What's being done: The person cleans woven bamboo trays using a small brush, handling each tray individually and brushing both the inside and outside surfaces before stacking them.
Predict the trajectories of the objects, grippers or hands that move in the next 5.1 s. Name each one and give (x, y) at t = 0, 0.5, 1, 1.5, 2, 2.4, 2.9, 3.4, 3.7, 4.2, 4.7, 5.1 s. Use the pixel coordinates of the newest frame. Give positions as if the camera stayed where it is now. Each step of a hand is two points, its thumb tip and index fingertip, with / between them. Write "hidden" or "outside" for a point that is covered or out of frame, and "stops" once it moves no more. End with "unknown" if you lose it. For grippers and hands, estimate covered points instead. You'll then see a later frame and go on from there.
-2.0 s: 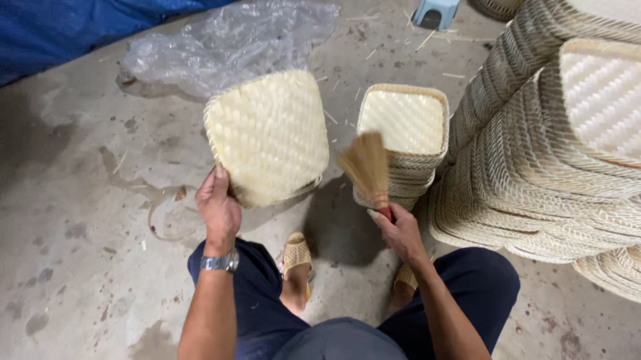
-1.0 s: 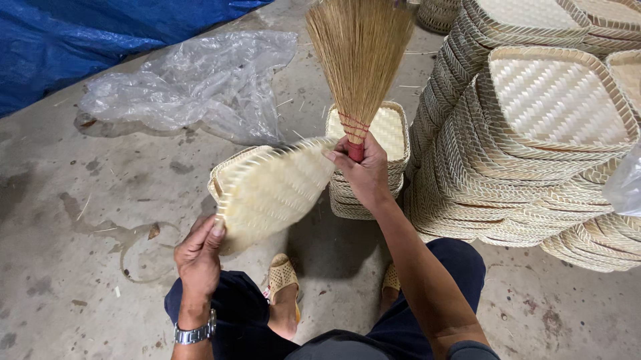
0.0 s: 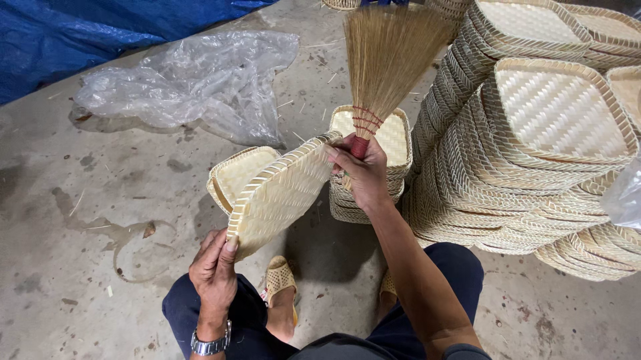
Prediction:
straw hand brush with red handle: (381, 75) (368, 80) (298, 114) (284, 128) (287, 126) (308, 168) (345, 127) (325, 152) (291, 156) (314, 174) (344, 135) (366, 155)
square woven bamboo tray: (281, 194) (272, 195) (284, 217) (269, 212) (267, 212) (224, 187) (246, 181) (256, 200) (251, 197) (253, 190) (281, 215) (268, 196)
left hand: (236, 241)/(233, 227) (246, 251)/(237, 238) (268, 209)/(282, 203) (273, 212)/(279, 207) (272, 215)/(275, 212) (272, 216)/(266, 215) (289, 242)/(285, 223) (216, 222)/(221, 209) (216, 220)/(218, 206) (217, 215)/(217, 199) (219, 208)/(230, 202) (258, 238)/(246, 222)
right hand: (334, 151)/(344, 142) (328, 155)/(338, 146) (301, 191)/(305, 180) (288, 202)/(296, 192) (287, 203)/(292, 192) (315, 214)/(321, 205) (316, 190)/(322, 178) (328, 197)/(334, 184) (318, 196)/(309, 183) (343, 199)/(338, 195) (340, 183)/(352, 182) (338, 192)/(343, 194)

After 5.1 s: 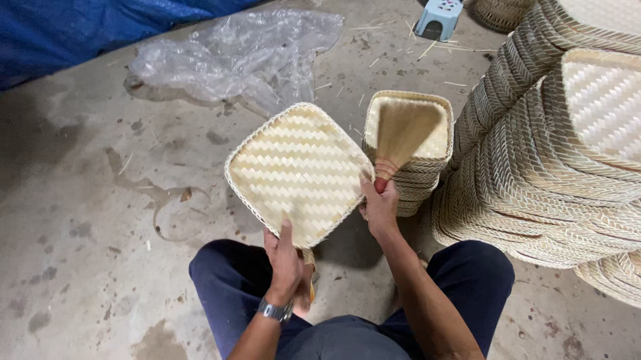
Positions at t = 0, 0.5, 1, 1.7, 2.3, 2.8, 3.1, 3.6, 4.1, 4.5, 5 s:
straw hand brush with red handle: (399, 142) (264, 160) (352, 168) (467, 155) (407, 165) (402, 169) (398, 170) (425, 157) (413, 153) (402, 162) (372, 170)
square woven bamboo tray: (298, 174) (302, 179) (275, 199) (349, 111) (397, 116) (396, 129) (402, 128) (403, 122) stops
left hand: (283, 217)/(272, 200) (272, 190)/(267, 179) (227, 171)/(230, 153) (294, 134)/(298, 134) (346, 114)/(346, 123) (344, 127)/(345, 136) (356, 123)/(344, 122) (290, 163)/(277, 162) (264, 190)/(249, 191) (265, 183)/(249, 188) (246, 175)/(245, 168)
right hand: (366, 178)/(371, 181) (318, 188)/(310, 170) (383, 176)/(377, 169) (455, 201)/(456, 188) (424, 215)/(429, 195) (419, 217)/(424, 197) (416, 215)/(421, 196) (426, 204)/(431, 190) (414, 199)/(420, 185) (411, 205)/(416, 192) (389, 209)/(391, 194)

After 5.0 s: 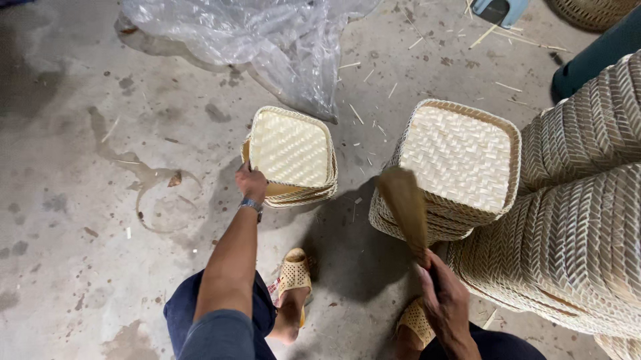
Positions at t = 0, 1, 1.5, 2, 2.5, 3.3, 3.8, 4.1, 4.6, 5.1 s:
straw hand brush with red handle: (408, 215) (336, 251) (427, 165) (371, 222) (341, 223) (295, 221) (372, 240) (336, 182) (359, 283) (359, 290)
square woven bamboo tray: (290, 148) (314, 186) (323, 224) (338, 240) (322, 197) (295, 208) (299, 218) (276, 224) (405, 141) (460, 151)
left hand: (255, 172)/(255, 162) (260, 232)/(256, 211) (254, 257)/(257, 236) (316, 224)/(322, 214) (298, 238)/(303, 235) (262, 226)/(269, 212) (233, 229)/(248, 217) (265, 227)/(271, 216) (375, 217)/(384, 210) (411, 186)/(423, 188)
right hand: (420, 271)/(426, 251) (377, 278)/(368, 270) (399, 229)/(420, 236) (361, 266)/(380, 275) (392, 272)/(380, 256) (366, 288)/(349, 270) (388, 255)/(390, 270) (387, 265)/(380, 274) (390, 304)/(389, 300) (388, 311)/(382, 308)

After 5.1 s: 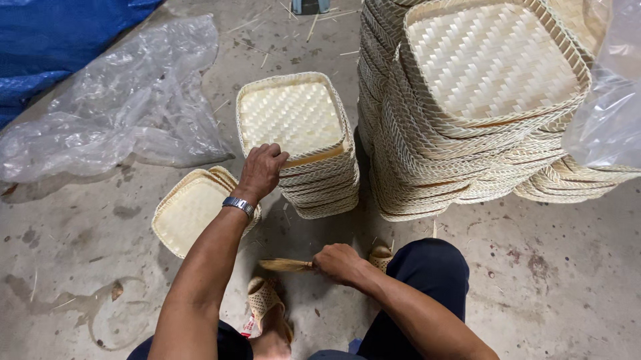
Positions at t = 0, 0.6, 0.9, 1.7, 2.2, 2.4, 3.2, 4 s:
straw hand brush with red handle: (290, 265) (285, 273) (288, 276) (299, 261) (206, 198) (252, 215) (169, 248) (236, 171)
square woven bamboo tray: (192, 212) (192, 212) (192, 212) (187, 202) (153, 248) (142, 230) (137, 219) (209, 269)
left hand: (276, 162)/(286, 158) (283, 164)/(291, 160) (269, 183)/(260, 163) (193, 229)/(194, 222) (95, 268)/(97, 251) (91, 275)/(88, 260) (128, 273)/(129, 258) (92, 287)/(99, 268)
right hand: (321, 266)/(318, 268) (320, 271)/(315, 272) (321, 277)/(321, 274) (325, 265)/(328, 262) (265, 213)/(265, 214) (268, 226)/(274, 231) (233, 259)/(235, 265) (263, 228)/(274, 230)

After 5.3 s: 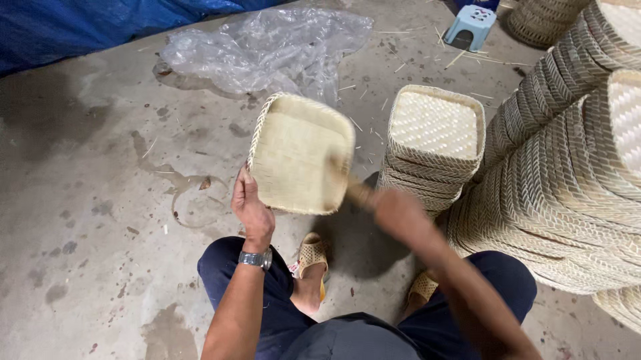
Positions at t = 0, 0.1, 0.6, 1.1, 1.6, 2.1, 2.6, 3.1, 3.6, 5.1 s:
straw hand brush with red handle: (351, 183) (307, 218) (385, 178) (386, 256) (386, 251) (385, 250) (382, 246) (485, 152) (501, 109) (504, 99)
square woven bamboo tray: (301, 154) (297, 161) (295, 129) (408, 83) (425, 114) (434, 115) (448, 118) (441, 115) (446, 111) (450, 100)
left hand: (250, 177)/(252, 163) (256, 182)/(257, 169) (247, 178)/(247, 166) (336, 111)/(339, 102) (366, 114)/(367, 119) (380, 126)/(376, 121) (393, 134)/(387, 122) (391, 127)/(388, 128) (388, 121)/(381, 125) (394, 109)/(389, 119)
right hand: (367, 196)/(359, 190) (337, 221)/(336, 224) (419, 214)/(410, 209) (408, 270)/(408, 268) (410, 272)/(409, 272) (409, 272)/(410, 272) (410, 272)/(407, 270) (472, 202)/(471, 202) (483, 153)/(484, 159) (478, 147)/(482, 151)

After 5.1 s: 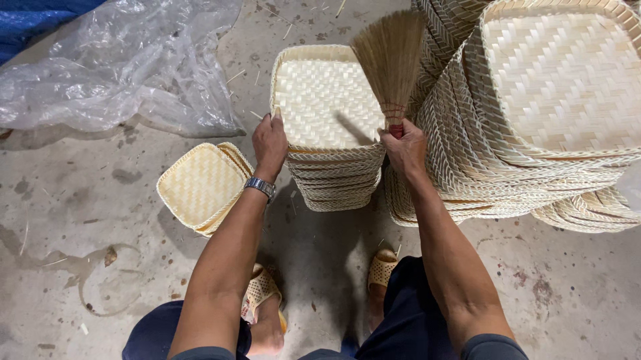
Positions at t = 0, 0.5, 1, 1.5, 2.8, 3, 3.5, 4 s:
straw hand brush with red handle: (391, 70) (382, 77) (383, 77) (381, 75) (272, 209) (228, 198) (223, 245) (238, 221)
square woven bamboo tray: (327, 100) (323, 111) stops
square woven bamboo tray: (201, 185) (201, 185) (201, 185) (201, 185) (191, 173) (189, 170) (168, 216) (187, 219)
left hand: (278, 115)/(279, 125) (275, 127)/(279, 131) (276, 131)/(272, 126) (260, 143)/(255, 137) (158, 202)/(163, 201) (137, 211)/(140, 201) (115, 280)/(114, 267) (129, 290)/(127, 276)
right hand: (381, 131)/(387, 134) (379, 135)/(383, 139) (379, 133)/(382, 134) (377, 130)/(387, 130) (321, 220)/(308, 209) (272, 224)/(273, 215) (269, 246)/(247, 237) (273, 236)/(271, 232)

